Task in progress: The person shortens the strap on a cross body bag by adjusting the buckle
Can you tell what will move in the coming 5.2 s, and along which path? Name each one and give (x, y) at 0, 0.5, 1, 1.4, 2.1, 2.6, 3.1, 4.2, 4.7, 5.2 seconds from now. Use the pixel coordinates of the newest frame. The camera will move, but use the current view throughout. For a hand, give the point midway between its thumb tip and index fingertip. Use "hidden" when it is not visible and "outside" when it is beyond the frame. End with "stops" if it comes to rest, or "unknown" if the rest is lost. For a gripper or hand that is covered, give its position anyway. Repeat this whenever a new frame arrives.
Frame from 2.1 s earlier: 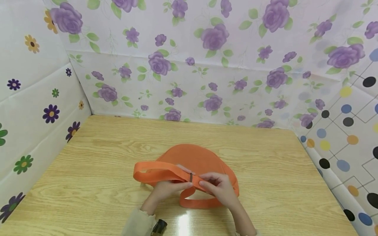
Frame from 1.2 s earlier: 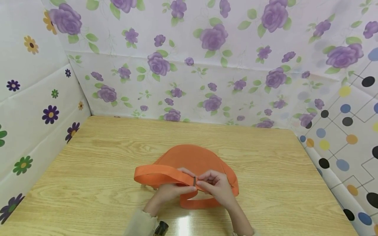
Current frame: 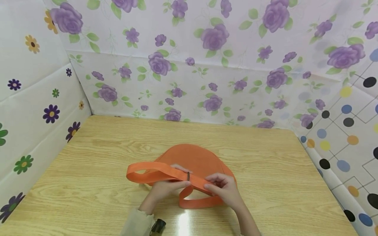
right hand: (203, 181) (201, 181) (198, 180) (197, 180) (196, 179) (199, 181) (202, 182) (199, 180) stops

